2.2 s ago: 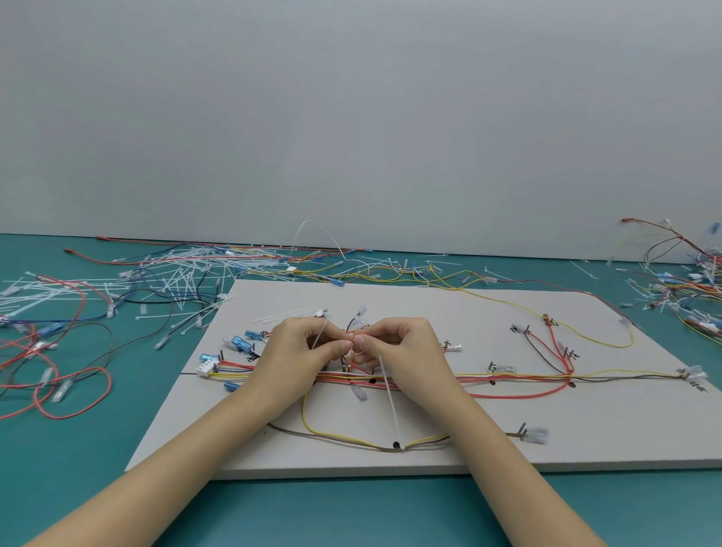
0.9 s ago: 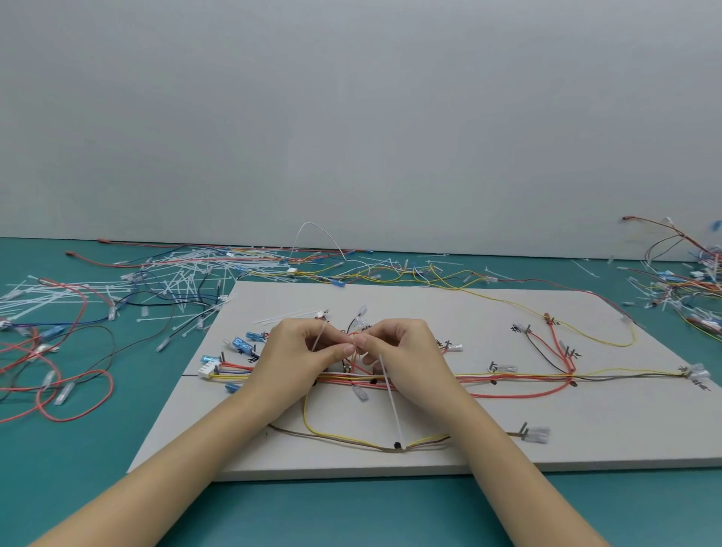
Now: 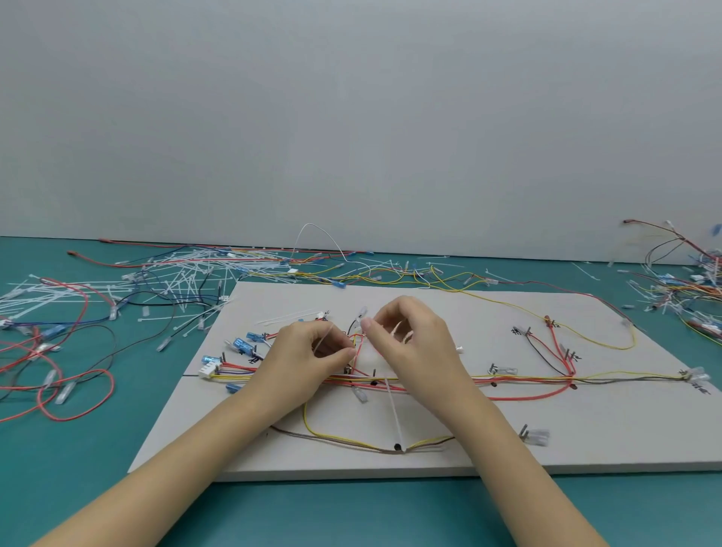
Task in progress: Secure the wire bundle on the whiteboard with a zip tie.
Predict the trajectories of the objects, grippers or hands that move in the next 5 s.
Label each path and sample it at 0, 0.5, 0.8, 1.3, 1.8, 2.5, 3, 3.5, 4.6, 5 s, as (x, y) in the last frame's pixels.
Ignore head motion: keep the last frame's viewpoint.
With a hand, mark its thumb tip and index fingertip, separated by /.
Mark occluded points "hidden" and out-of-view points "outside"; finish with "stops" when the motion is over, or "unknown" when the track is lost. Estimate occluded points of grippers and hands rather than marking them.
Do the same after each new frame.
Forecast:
black wire with clear connector: (352, 385) (354, 392) (345, 407) (352, 412) stops
left hand: (352, 351)/(355, 354) (351, 350)/(352, 352) (350, 350)/(353, 351) (350, 350)/(351, 353) (352, 349)/(352, 354) (348, 351)/(351, 355) (347, 349)/(348, 354) (347, 348)/(350, 353) (350, 330)/(344, 340) (270, 318)/(267, 314)
right hand: (365, 321)/(373, 331) (358, 391)/(366, 396) (357, 424)/(368, 424) (360, 345)/(370, 365) (359, 338)/(345, 336) (358, 326)/(351, 327) (351, 325)/(341, 329) (351, 317)/(370, 337) (386, 283)/(378, 321) (407, 296)/(397, 321)

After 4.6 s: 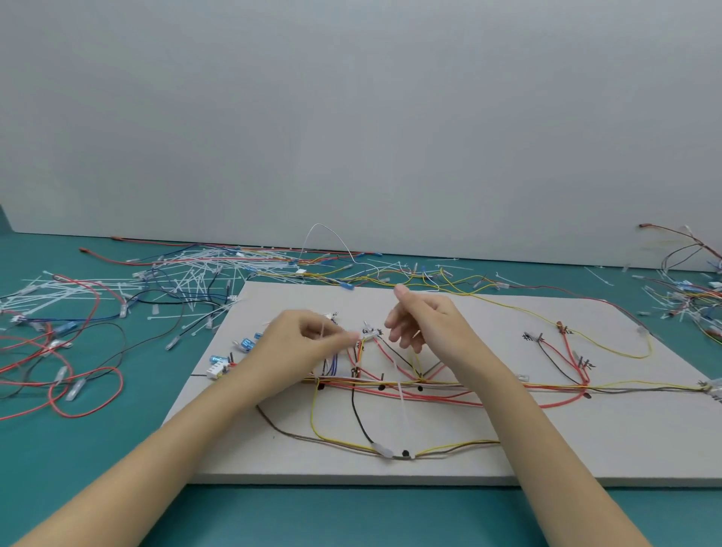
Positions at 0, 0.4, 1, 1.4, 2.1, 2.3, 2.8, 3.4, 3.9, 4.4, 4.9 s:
white zip tie: (294, 319) (294, 319) (319, 267) (375, 305) (362, 325) (376, 331) (418, 286) (428, 299) (440, 302) (435, 312) (436, 301)
left hand: (358, 332)/(352, 343) (278, 318)/(275, 314) (288, 274)/(291, 280) (355, 315)/(360, 319) (369, 305)/(371, 306) (345, 286)/(345, 286) (363, 320)/(367, 323) (391, 342)/(394, 333) (407, 360)/(414, 357) (397, 377)/(403, 377) (397, 377)/(418, 365)
right hand: (395, 286)/(387, 324) (416, 299)/(406, 324) (421, 274)/(414, 289) (367, 301)/(363, 306) (349, 337)/(351, 354) (378, 316)/(377, 331) (416, 291)/(413, 300) (425, 289)/(425, 295) (440, 295)/(441, 300) (433, 299)/(432, 305) (438, 290)/(438, 297)

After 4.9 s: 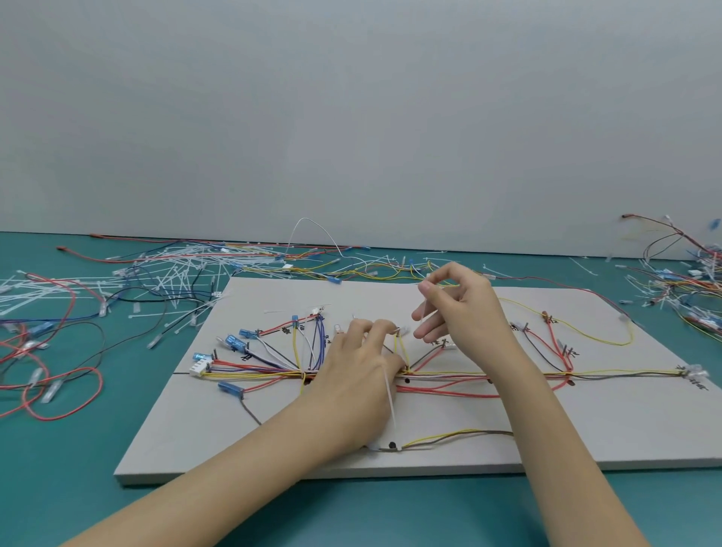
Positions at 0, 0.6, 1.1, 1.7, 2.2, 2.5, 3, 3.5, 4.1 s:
white zip tie: (422, 293) (408, 298) (393, 325) (398, 331) (394, 340) (393, 337) (395, 336) (393, 337) (393, 347)
left hand: (384, 370)/(405, 358) (365, 353)/(407, 352) (372, 358)/(405, 361) (354, 348)/(401, 360) (399, 361)/(401, 356) (406, 378)/(399, 360) (406, 379)/(402, 365) (404, 372)/(398, 365) (403, 379)/(390, 362)
right hand: (424, 282)/(424, 289) (407, 291)/(404, 297) (392, 322)/(389, 320) (395, 330)/(392, 337) (393, 341)/(391, 346) (392, 339)/(391, 347) (394, 337)/(394, 345) (394, 339)/(390, 346) (397, 346)/(385, 345)

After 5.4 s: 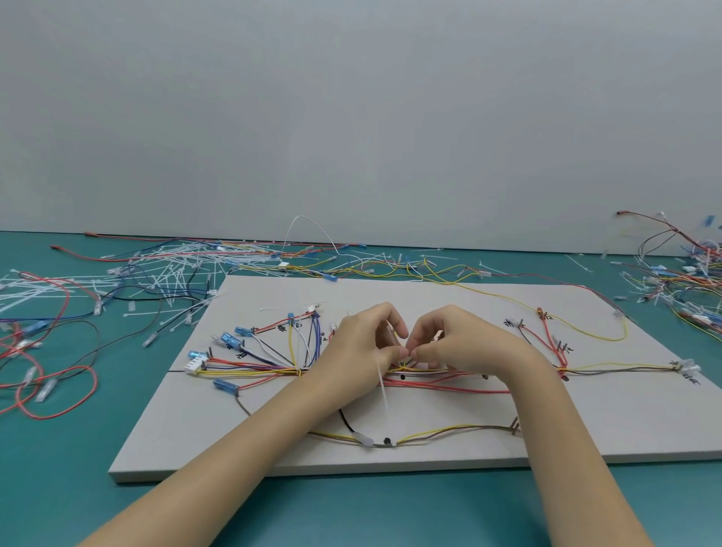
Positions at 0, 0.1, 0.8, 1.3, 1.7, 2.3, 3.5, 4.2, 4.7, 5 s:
white zip tie: (398, 344) (400, 347) (404, 356) (402, 355) (404, 359) (400, 354) stops
left hand: (404, 350)/(405, 338) (405, 353)/(404, 341) (410, 355)/(405, 356) (404, 349)/(405, 339) (410, 354)/(401, 354) (408, 344)/(398, 353) (397, 336)/(395, 345) (399, 337)/(394, 345) (400, 337)/(396, 345) (403, 341)/(399, 348)
right hand: (411, 352)/(409, 354) (405, 361)/(409, 359) (409, 375)/(411, 375) (407, 369)/(410, 373) (407, 376)/(412, 374) (384, 400)/(405, 351) (380, 387)/(379, 391) (390, 399)/(379, 403) (387, 401)/(386, 406) (393, 420)/(390, 409)

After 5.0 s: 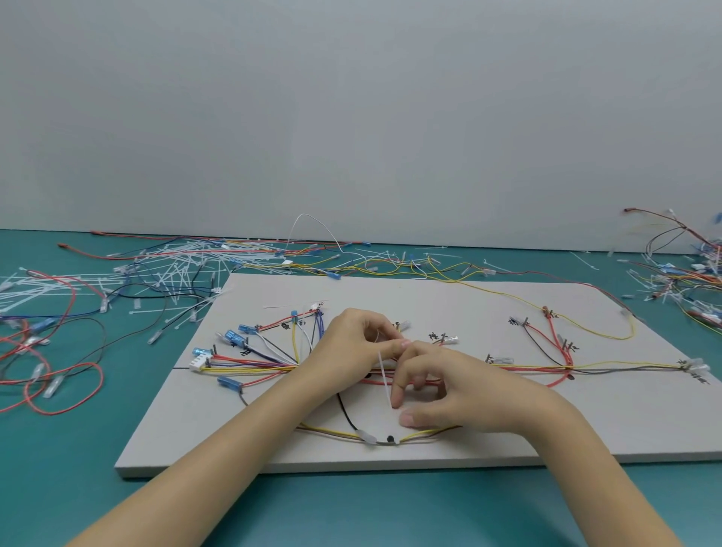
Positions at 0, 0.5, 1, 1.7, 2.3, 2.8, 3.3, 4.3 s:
white zip tie: (400, 350) (402, 349) (402, 352) (401, 351) (404, 351) (403, 346) (403, 345) (394, 325)
left hand: (406, 339)/(402, 346) (405, 339)/(399, 344) (401, 335)/(396, 342) (397, 330)/(394, 341) (401, 331)/(395, 341) (399, 326)/(395, 336) (401, 322)/(394, 334) (422, 347)/(399, 322)
right hand: (396, 417)/(393, 406) (392, 403)/(397, 408) (399, 381)/(397, 378) (434, 386)/(429, 383) (428, 364)/(433, 367) (426, 353)/(428, 355) (419, 370)/(421, 371) (408, 336)/(405, 341)

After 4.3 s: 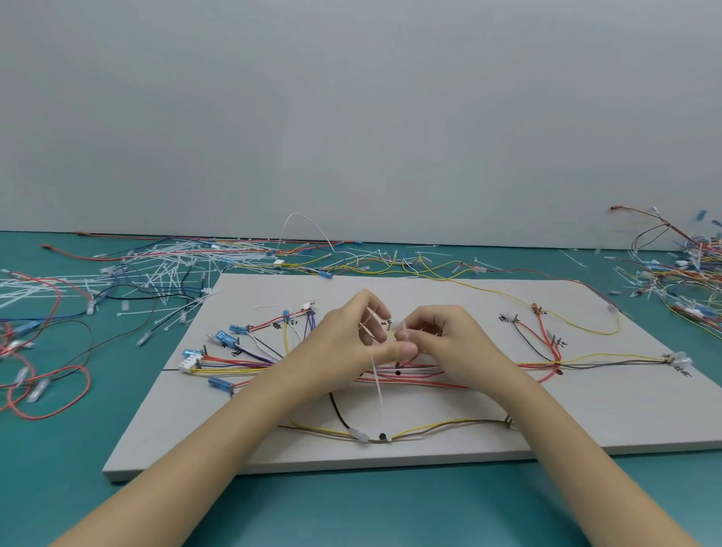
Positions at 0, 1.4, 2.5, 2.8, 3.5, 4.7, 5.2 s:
white zip tie: (386, 324) (405, 318) (388, 335) (387, 339) (376, 337) (386, 343) (390, 343)
left hand: (414, 344)/(391, 320) (403, 375)/(399, 356) (398, 383)/(396, 358) (393, 374)/(395, 358) (395, 370)/(397, 360) stops
right hand: (400, 335)/(397, 339) (402, 328)/(399, 329) (390, 338)/(382, 333) (390, 345)/(383, 341) (383, 341)/(373, 339) (393, 349)/(386, 351) (395, 350)/(389, 352)

